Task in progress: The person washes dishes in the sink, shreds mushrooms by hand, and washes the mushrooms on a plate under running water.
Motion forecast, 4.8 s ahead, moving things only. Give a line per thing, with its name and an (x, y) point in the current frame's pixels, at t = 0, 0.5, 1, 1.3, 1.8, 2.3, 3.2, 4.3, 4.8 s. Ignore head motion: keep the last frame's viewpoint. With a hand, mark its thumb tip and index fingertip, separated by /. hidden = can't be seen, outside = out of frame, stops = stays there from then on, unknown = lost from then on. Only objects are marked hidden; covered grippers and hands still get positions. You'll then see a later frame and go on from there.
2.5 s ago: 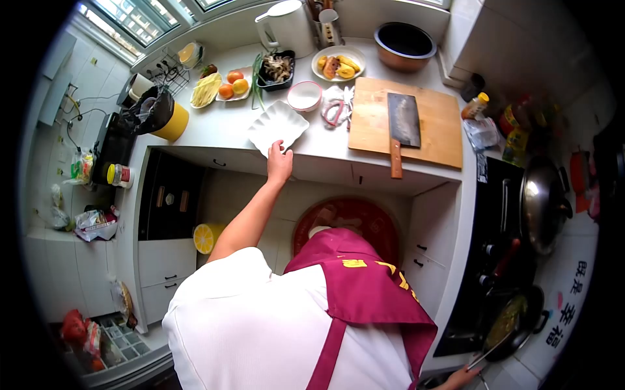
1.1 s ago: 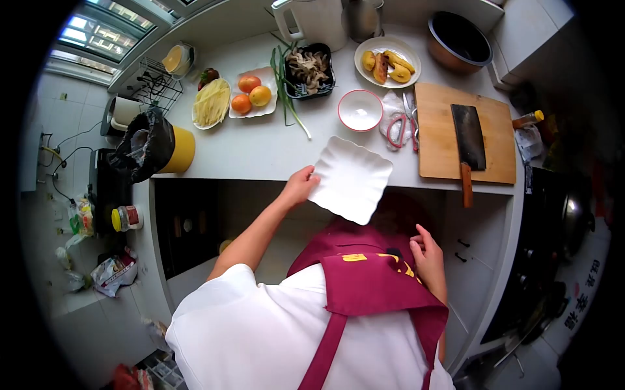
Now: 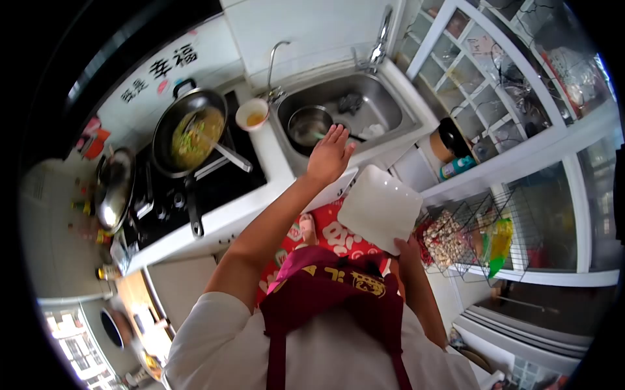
white square scalloped plate: (380, 209) (400, 174) (386, 113) (375, 101) (362, 105) (378, 104) (382, 107) (276, 150) (274, 149)
white bowl with red rim: (252, 114) (252, 114) (252, 114) (252, 114) (252, 114) (263, 107) (351, 107) (352, 116) (347, 120)
left hand: (351, 146)/(344, 130) (362, 67)/(364, 53) (357, 81)/(357, 70) (371, 103)/(367, 87) (347, 99)/(343, 90) (270, 117)/(274, 115) (357, 110)/(355, 114) (268, 169)/(263, 167) (252, 218)/(246, 215)
right hand: (397, 240)/(393, 230) (408, 202)/(409, 196) (401, 132)/(401, 132) (395, 105)/(391, 108) (384, 104)/(378, 105) (399, 106)/(393, 105) (405, 112)/(399, 110) (363, 113)/(364, 113) (336, 138)/(337, 133)

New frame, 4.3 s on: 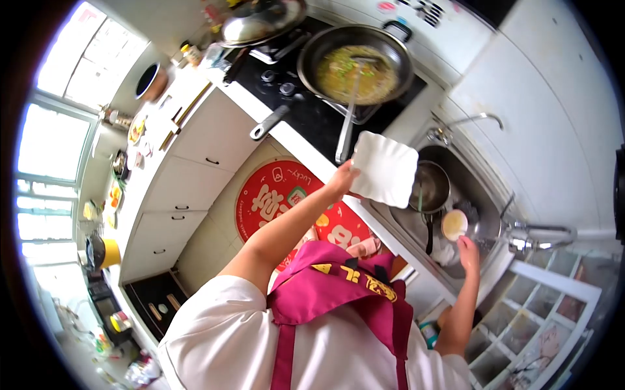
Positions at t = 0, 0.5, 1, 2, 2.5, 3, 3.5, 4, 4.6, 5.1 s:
white bowl with red rim: hidden (128, 162) (128, 162) (132, 155) (233, 201) (437, 264) (488, 241) (487, 239) (459, 226) (459, 219)
white dishcloth: (444, 251) (444, 251) (444, 251) (444, 251) (444, 251) (444, 251) (444, 251) (444, 251) (444, 251) (434, 243)
left hand: (359, 171)/(361, 162) (300, 181)/(303, 170) (192, 198)/(197, 195) (132, 159)/(133, 155) (223, 199)/(242, 188) (433, 253)/(434, 251) (487, 233)/(486, 228) (479, 244)/(489, 235) (462, 216)/(451, 207) (458, 215)/(452, 199)
right hand: (458, 241)/(459, 239) (419, 230)/(425, 226) (228, 194)/(230, 188) (178, 174)/(184, 170) (258, 225)/(263, 218) (417, 336)/(413, 333) (432, 351)/(433, 343) (438, 351)/(435, 346) (493, 225)/(484, 239) (436, 250)/(443, 238)

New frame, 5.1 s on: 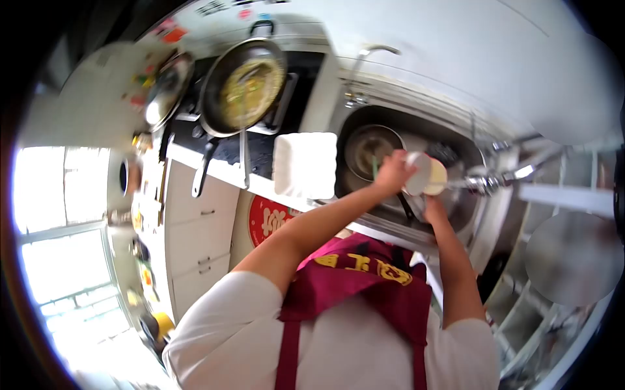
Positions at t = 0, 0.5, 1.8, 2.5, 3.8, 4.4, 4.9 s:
white bowl with red rim: (417, 173) (437, 175) (422, 175) (438, 168) (435, 172) (376, 156) (298, 158)
white dishcloth: (417, 204) (439, 164) (422, 195) (432, 188) (420, 203) (427, 205) (438, 202)
left hand: (414, 169)/(403, 154) (431, 168)/(422, 158) (416, 168)/(420, 160) (421, 168)/(428, 151) (419, 169)/(432, 151) (362, 164)/(361, 151) (289, 161)/(290, 160)
right hand: (425, 208)/(429, 193) (445, 170)/(447, 163) (436, 197)/(427, 180) (442, 170)/(444, 168) (423, 190)/(426, 187) (435, 188)/(434, 186) (448, 179)/(449, 177)

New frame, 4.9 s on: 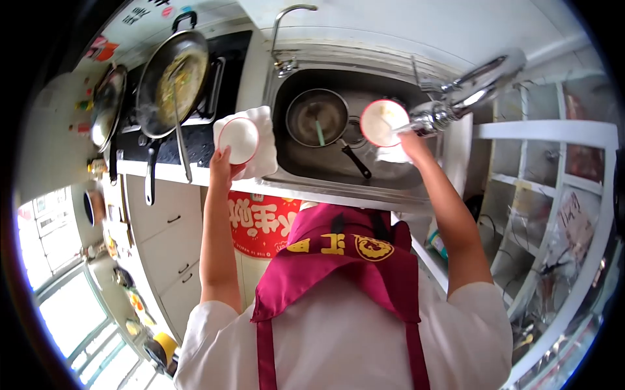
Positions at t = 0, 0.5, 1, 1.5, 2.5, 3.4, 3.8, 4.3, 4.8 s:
white bowl with red rim: (384, 123) (380, 129) (384, 138) (375, 130) (373, 134) (388, 132) (388, 124) (393, 121) (374, 120)
white dishcloth: (393, 154) (393, 164) (373, 146) (367, 144) (393, 132) (398, 145) (407, 138) (400, 110) (392, 165)
left hand: (229, 146)/(231, 144) (363, 123)/(363, 116) (371, 120)/(376, 120) (364, 118)/(364, 112) (366, 127)/(369, 116) (375, 130)/(380, 113) (393, 139)/(396, 131) (377, 117)/(377, 116) (369, 135)/(369, 122)
right hand: (399, 129)/(400, 127) (392, 138)/(387, 138) (372, 149)/(370, 138) (362, 151)/(362, 134) (395, 142)/(386, 133) (395, 130)/(392, 127) (411, 135)/(415, 126) (402, 112)/(402, 102) (391, 158)/(394, 156)

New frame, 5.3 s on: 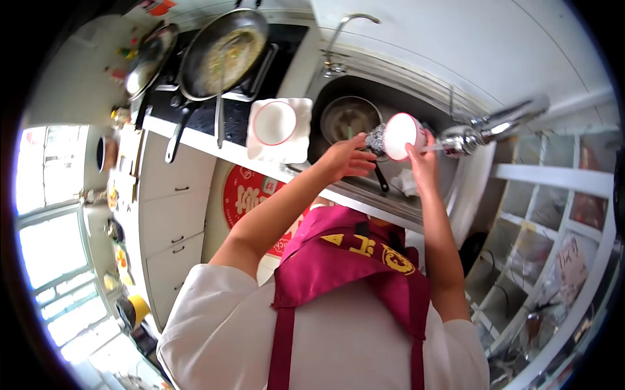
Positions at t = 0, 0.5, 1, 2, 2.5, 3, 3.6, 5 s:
white square scalloped plate: (279, 131) (279, 131) (279, 131) (279, 131) (279, 131) (279, 131) (279, 131) (270, 144)
white bowl with red rim: (274, 123) (291, 120) (421, 143) (415, 151) (390, 133) (408, 137) (388, 147) (128, 235)
white bowl with red rim: (404, 136) (408, 135) (419, 163) (415, 165) (412, 132) (426, 140) (402, 158) (130, 238)
left hand: (359, 133)/(365, 147) (285, 136)/(290, 130) (403, 140)/(398, 148) (397, 151)/(398, 152) (397, 140)/(405, 139) (412, 149)/(420, 148) (395, 162)/(409, 166) (133, 241)/(136, 239)
right hand: (408, 144)/(420, 129) (408, 139)/(421, 122) (432, 161)/(430, 153) (420, 170)/(419, 160) (406, 141)/(424, 124) (446, 115)/(448, 107) (439, 100)/(432, 98) (295, 173)/(297, 159)

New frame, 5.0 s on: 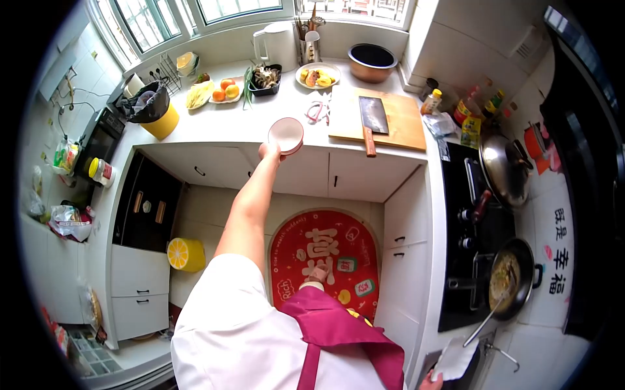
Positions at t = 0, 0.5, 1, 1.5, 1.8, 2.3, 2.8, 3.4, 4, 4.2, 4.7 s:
white square scalloped plate: (455, 359) (449, 371) outside (469, 388) outside outside outside outside outside outside outside
white bowl with red rim: (285, 136) (284, 109) (289, 118) stops
white bowl with red rim: (287, 147) (285, 119) (303, 133) hidden hidden hidden hidden hidden hidden hidden hidden
left hand: (275, 144)/(277, 145) (275, 118)/(275, 119) (323, 193)/(319, 185) (414, 344)/(413, 334) (439, 382)/(446, 377) outside outside/(460, 387) (467, 389)/outside outside outside (471, 385)/(478, 387)
right hand: (435, 375)/(442, 370) (435, 387)/(433, 383) outside outside outside outside outside outside outside outside outside

